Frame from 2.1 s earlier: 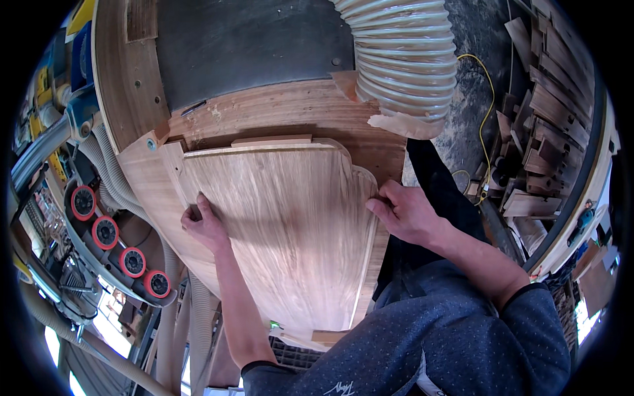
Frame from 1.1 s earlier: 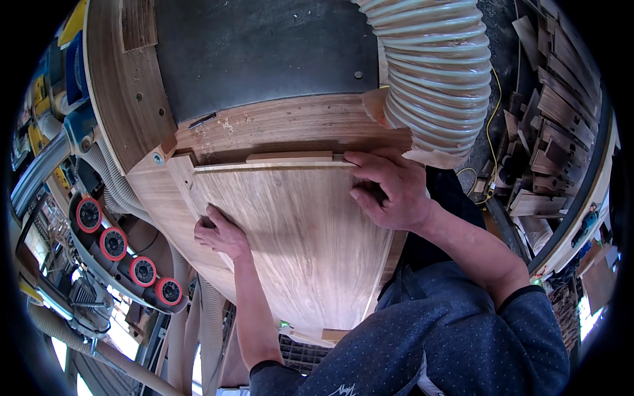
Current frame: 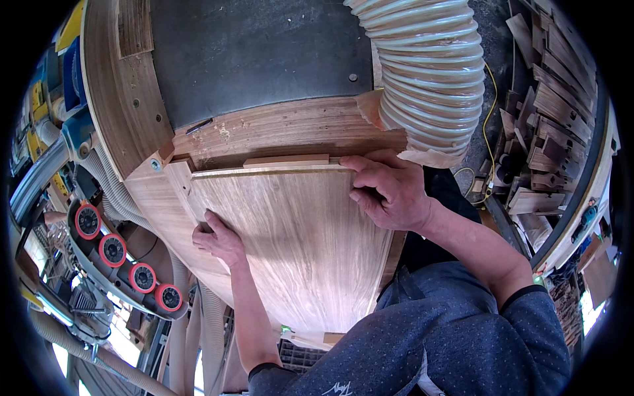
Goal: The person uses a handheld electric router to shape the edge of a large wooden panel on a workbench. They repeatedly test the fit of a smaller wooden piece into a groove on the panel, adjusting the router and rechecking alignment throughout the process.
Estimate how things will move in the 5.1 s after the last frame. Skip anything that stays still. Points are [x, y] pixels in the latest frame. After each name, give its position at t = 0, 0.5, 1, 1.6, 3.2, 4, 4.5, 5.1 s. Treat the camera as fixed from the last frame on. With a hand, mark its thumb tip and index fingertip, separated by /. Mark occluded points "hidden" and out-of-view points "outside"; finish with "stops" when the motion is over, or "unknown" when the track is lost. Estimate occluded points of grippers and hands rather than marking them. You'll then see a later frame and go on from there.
large wooden panel with scalloped corners: [291, 247] [291, 247] [292, 248] [300, 252] [302, 258] [303, 251] [299, 255] [304, 263]
left hand: [209, 212]/[205, 227] [210, 211]/[204, 226] [210, 210]/[205, 227] [212, 205]/[203, 221] [294, 169]/[243, 193] [294, 171]/[243, 194] [292, 175]/[246, 195] [293, 167]/[242, 192]
right hand: [356, 192]/[364, 184] [357, 193]/[366, 186] [358, 191]/[365, 186] [365, 178]/[366, 171] [419, 281]/[404, 276] [375, 180]/[353, 152] [378, 180]/[352, 154] [415, 209]/[392, 186]

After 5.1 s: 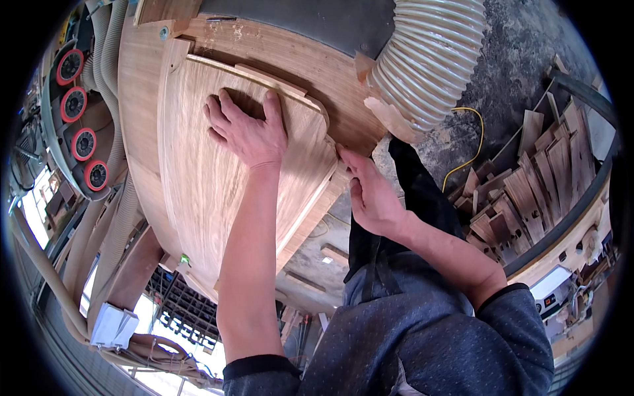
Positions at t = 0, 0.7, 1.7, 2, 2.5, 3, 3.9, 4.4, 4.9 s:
large wooden panel with scalloped corners: [236, 178] [240, 185] [241, 180] [229, 177] [222, 185] [240, 158] [244, 172] [245, 171] [236, 177]
left hand: [272, 93]/[218, 92] [263, 90]/[212, 91] [197, 127]/[173, 128] [176, 135]/[156, 141] [187, 132]/[176, 139] [206, 119]/[178, 127] [209, 121]/[178, 129] [209, 124]/[177, 131] [209, 127]/[178, 133]
right hand: [354, 183]/[345, 151] [343, 207]/[336, 172] [303, 201]/[315, 208] [304, 196]/[312, 206] [298, 187]/[308, 192] [321, 164]/[331, 162] [330, 157]/[348, 159] [333, 155]/[345, 152] [338, 141]/[350, 140]

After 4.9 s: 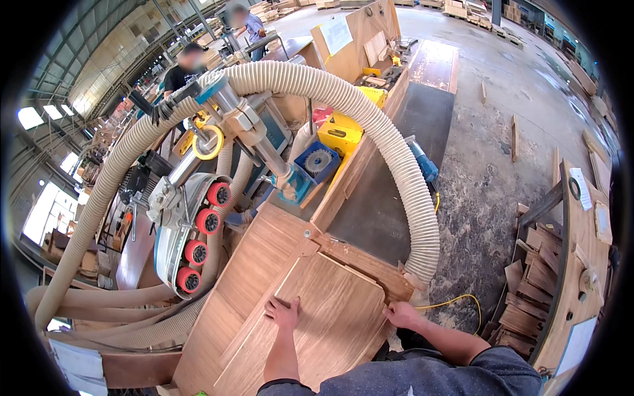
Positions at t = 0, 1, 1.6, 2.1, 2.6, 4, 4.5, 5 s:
left hand: [298, 301]/[270, 297] [288, 305]/[259, 301] [287, 307]/[256, 302] [285, 305]/[255, 301] [283, 306]/[253, 301] [287, 306]/[257, 301] stops
right hand: [384, 311]/[390, 313] [375, 303]/[382, 291] [375, 301]/[377, 289] [376, 302]/[381, 293] [376, 301]/[381, 291] [375, 301]/[376, 290] stops

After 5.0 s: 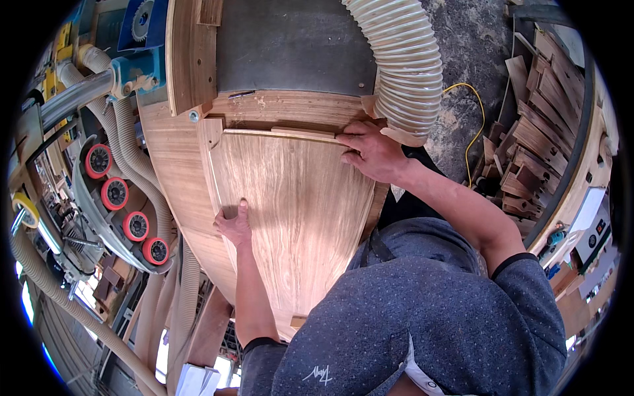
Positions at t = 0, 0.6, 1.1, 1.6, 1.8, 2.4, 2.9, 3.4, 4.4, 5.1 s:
large wooden panel with scalloped corners: [291, 218] [291, 217] [290, 217] [290, 218] [290, 217] [289, 218] [288, 219] [290, 219] [286, 216] [287, 233]
left hand: [247, 201]/[221, 212] [247, 201]/[221, 212] [247, 201]/[221, 212] [236, 199]/[225, 210] [237, 198]/[227, 209] [236, 198]/[226, 210] [236, 197]/[227, 210] [236, 199]/[226, 209] [243, 194]/[231, 204] [248, 217]/[228, 221]
right hand: [346, 158]/[340, 139] [346, 158]/[340, 139] [346, 158]/[340, 138] [345, 151]/[342, 137] [345, 150]/[343, 136] [345, 150]/[342, 137] [347, 151]/[344, 132] [345, 153]/[342, 137] [351, 150]/[345, 128] [359, 177]/[347, 154]

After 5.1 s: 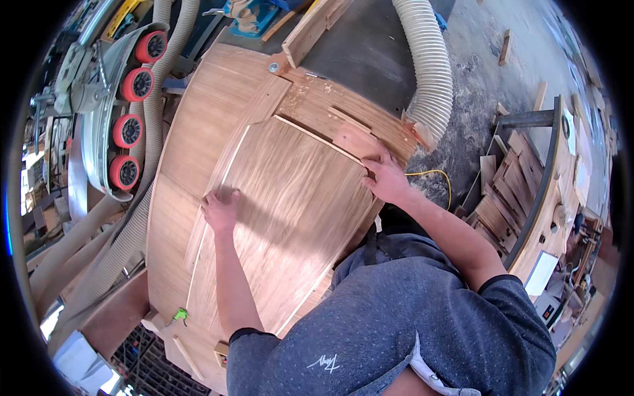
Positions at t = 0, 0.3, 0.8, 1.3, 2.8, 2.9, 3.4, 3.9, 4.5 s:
large wooden panel with scalloped corners: [275, 220] [272, 223] [272, 228] [271, 228] [247, 259] [239, 262] [191, 256] [211, 216] [276, 215]
left hand: [237, 195]/[213, 193] [263, 230]/[231, 226] [316, 267]/[275, 264] [325, 274]/[307, 285] [266, 324]/[265, 321] [251, 321]/[250, 322] [192, 325]/[180, 329] [134, 276]/[142, 290] [197, 223]/[197, 238]
right hand: [367, 182]/[363, 161] [379, 193]/[378, 174] [393, 180]/[384, 165] [393, 177]/[385, 169] [316, 129]/[300, 121] [307, 117]/[294, 113] [265, 114]/[261, 107] [255, 86]/[280, 78] [343, 137]/[349, 120]

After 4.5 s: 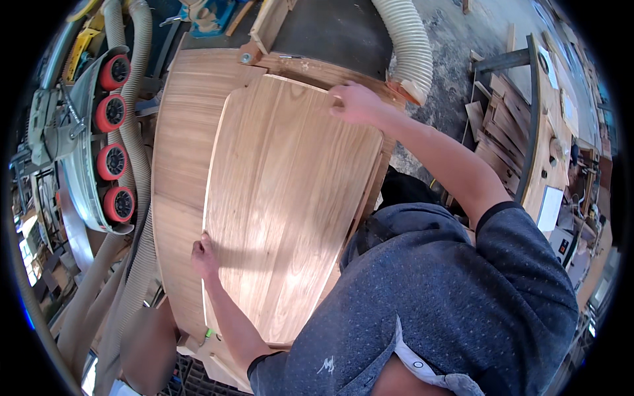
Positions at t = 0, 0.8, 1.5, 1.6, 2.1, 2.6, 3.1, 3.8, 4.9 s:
left hand: [204, 233]/[207, 248] [214, 231]/[211, 245] [220, 233]/[211, 240] [219, 233]/[209, 240] [221, 233]/[210, 240] stops
right hand: [333, 109]/[334, 92] [370, 139]/[378, 133] [368, 138]/[371, 129] [368, 138]/[371, 130] [368, 139]/[370, 131] [370, 135]/[372, 129] stops

